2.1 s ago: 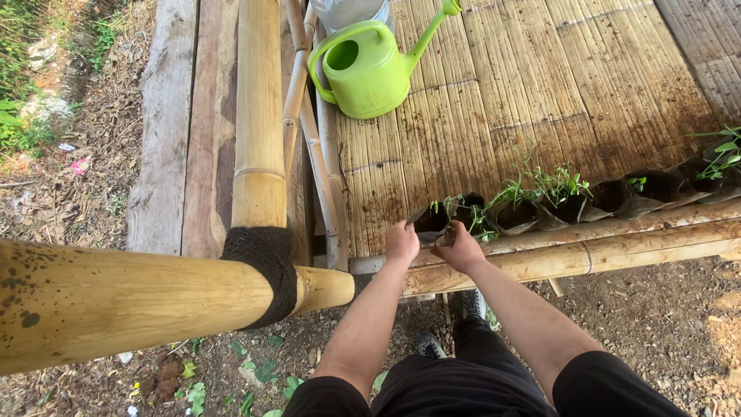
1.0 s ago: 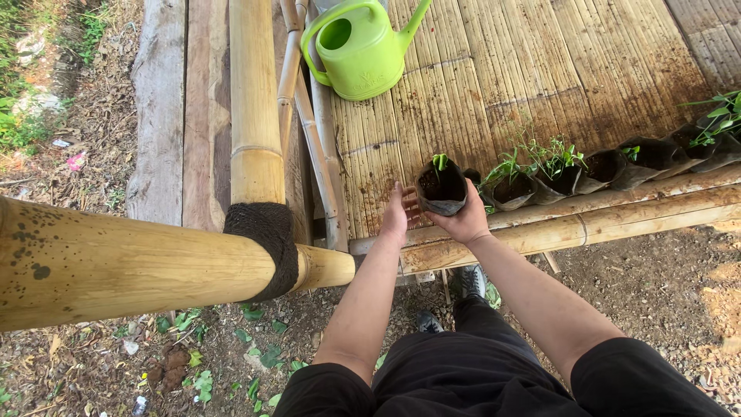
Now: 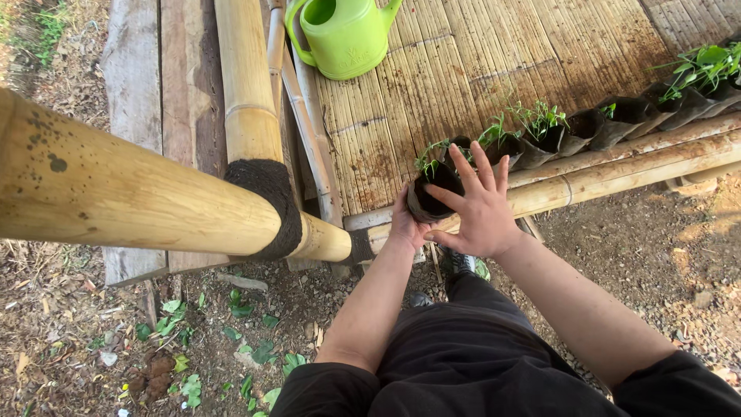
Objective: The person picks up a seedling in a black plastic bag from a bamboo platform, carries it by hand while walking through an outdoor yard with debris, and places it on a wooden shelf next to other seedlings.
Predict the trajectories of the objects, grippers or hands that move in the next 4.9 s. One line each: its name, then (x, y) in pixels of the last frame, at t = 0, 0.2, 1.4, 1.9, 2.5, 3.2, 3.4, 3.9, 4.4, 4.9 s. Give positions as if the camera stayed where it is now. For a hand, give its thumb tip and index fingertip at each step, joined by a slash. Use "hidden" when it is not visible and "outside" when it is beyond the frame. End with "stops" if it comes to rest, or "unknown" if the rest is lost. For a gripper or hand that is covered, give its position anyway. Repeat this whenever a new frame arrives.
seedling in a black plastic bag: (432, 195) (434, 206) (480, 196) (482, 192) (483, 195) (491, 200) (486, 198) (487, 207) stops
left hand: (403, 185)/(429, 179) (408, 193)/(435, 187) (451, 189)/(476, 179) (452, 185)/(478, 177) (454, 186)/(481, 179) (461, 189)/(487, 183) (453, 192)/(477, 184) (452, 196)/(476, 188) (454, 199)/(476, 196) (454, 200)/(478, 194)
right hand: (425, 235)/(430, 187) (418, 255)/(428, 197) (513, 226)/(506, 212) (509, 224)/(511, 175) (503, 239)/(499, 175) (509, 238)/(509, 176) (528, 227)/(519, 191) (545, 223)/(539, 199) (524, 275)/(515, 215) (515, 268)/(497, 195)

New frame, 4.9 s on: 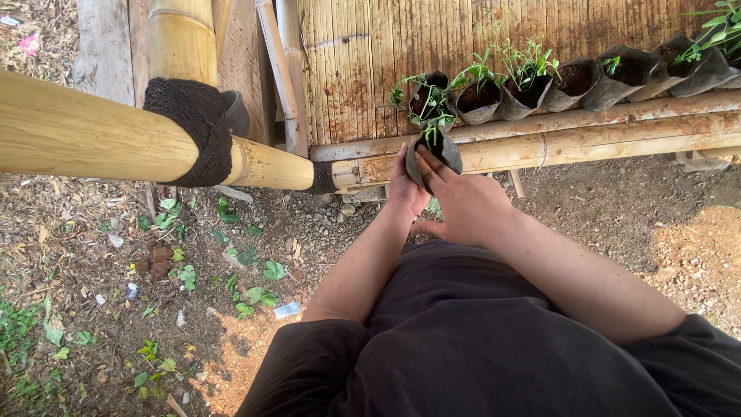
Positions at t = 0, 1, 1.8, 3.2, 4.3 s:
seedling in a black plastic bag: (433, 161) (428, 157) (427, 157) (446, 169) (451, 174)
left hand: (401, 146)/(429, 143) (394, 151)/(419, 145) (392, 140)/(415, 134) (411, 152)/(439, 145) (412, 159)/(434, 148)
right hand: (417, 230)/(420, 153) (437, 192)/(441, 173) (422, 206)/(442, 137) (456, 241)/(454, 178) (480, 217)/(478, 205)

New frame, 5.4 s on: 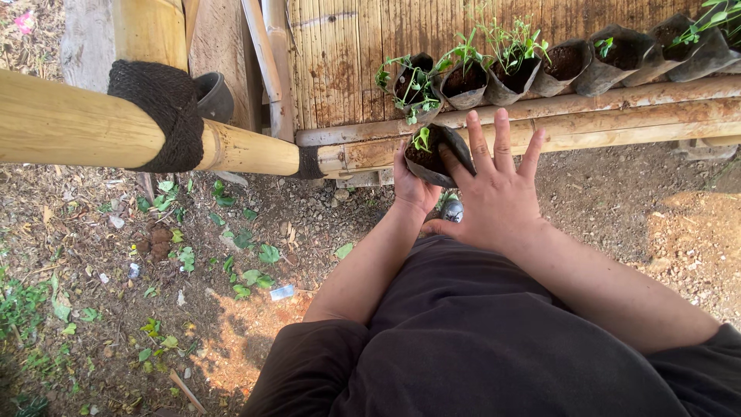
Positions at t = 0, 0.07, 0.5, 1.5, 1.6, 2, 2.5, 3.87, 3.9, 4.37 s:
seedling in a black plastic bag: (438, 156) (438, 157) (436, 155) (437, 155) (437, 155) (436, 151) (413, 132) (393, 128) stops
left hand: (400, 144)/(428, 132) (401, 143)/(428, 131) (404, 145)/(430, 132) (408, 135)/(433, 125) (408, 136)/(433, 125) (406, 133)/(434, 123) (382, 116)/(412, 108) (363, 112)/(395, 105) stops
right hand: (427, 228)/(446, 147) (428, 229)/(446, 149) (430, 223)/(442, 142) (443, 160)/(446, 156) (444, 161)/(447, 156) (443, 158)/(448, 149) (415, 141)/(416, 130) (392, 131)/(394, 115) (392, 131)/(392, 116) (391, 129)/(391, 121)

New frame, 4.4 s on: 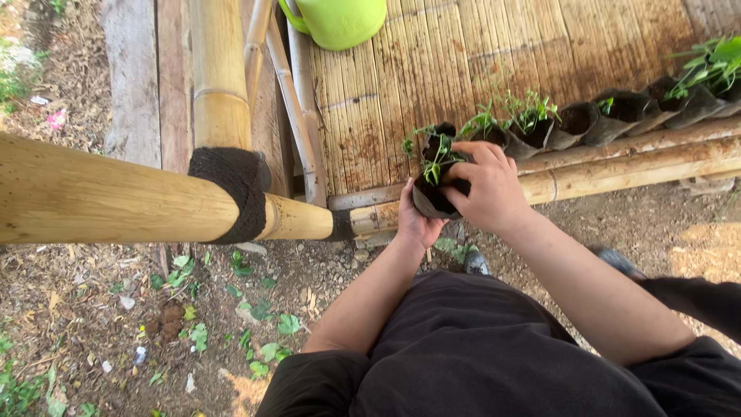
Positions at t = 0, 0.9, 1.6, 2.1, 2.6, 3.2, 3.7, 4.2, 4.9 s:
seedling in a black plastic bag: (438, 191) (433, 182) hidden hidden hidden (471, 144) (470, 148) (472, 152) (470, 156)
right hand: (450, 191)/(450, 183) (453, 219)/(468, 150) (439, 177)/(446, 101) unknown

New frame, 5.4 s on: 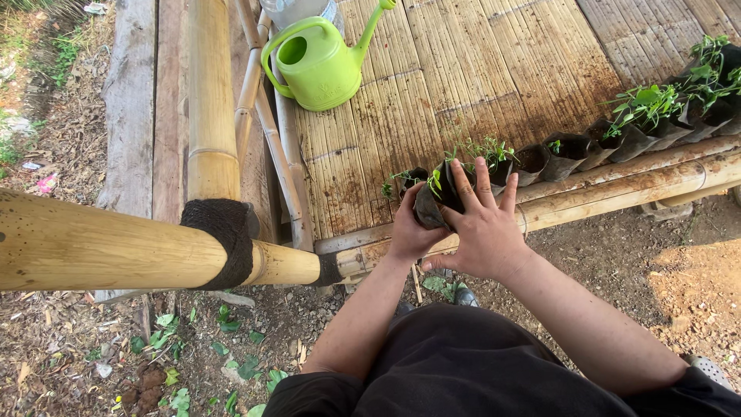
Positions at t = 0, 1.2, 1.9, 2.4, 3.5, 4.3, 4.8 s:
seedling in a black plastic bag: (440, 197) (440, 197) (441, 202) (439, 199) (443, 202) (436, 209) (425, 212)
left hand: (456, 228)/(431, 183) (453, 226)/(426, 181) (455, 231)/(430, 185) (452, 228)/(424, 187) (453, 238)/(426, 183) (449, 237)/(426, 194) (441, 236)/(414, 202)
right hand: (425, 269)/(442, 205) (437, 242)/(448, 190) (430, 251)/(444, 184) (456, 233)/(470, 167) (439, 236)/(451, 182) (468, 232)/(459, 168) (444, 217)/(438, 203)

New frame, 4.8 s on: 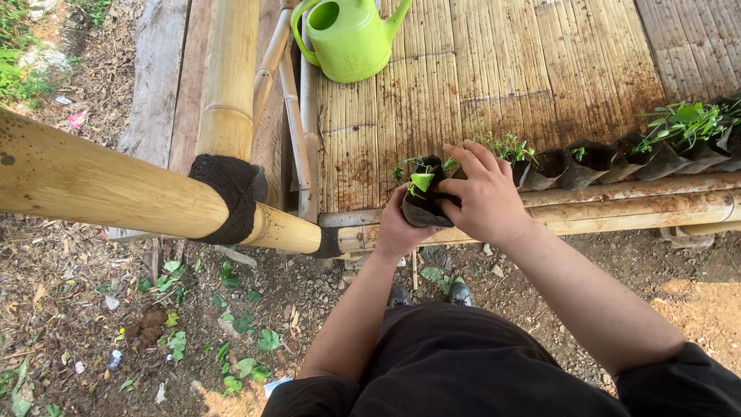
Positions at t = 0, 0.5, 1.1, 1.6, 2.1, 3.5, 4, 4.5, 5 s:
seedling in a black plastic bag: (428, 199) (427, 192) (436, 194) (430, 195) (425, 203) (385, 247) (357, 270) (284, 325) (198, 414)
left hand: (440, 226)/(420, 187) (439, 219)/(420, 181) (450, 224)/(431, 174) (443, 225)/(423, 179) (435, 235)/(420, 193) (403, 270)/(375, 238) (381, 293)/(344, 262) (311, 341)/(270, 318) outside
right hand: (445, 207)/(441, 192) (436, 216)/(433, 188) (424, 236)/(442, 178) (435, 246)/(448, 166) (430, 252)/(437, 185) (399, 280)/(379, 229) (378, 297)/(353, 249) (305, 350)/(277, 313) outside/(190, 404)

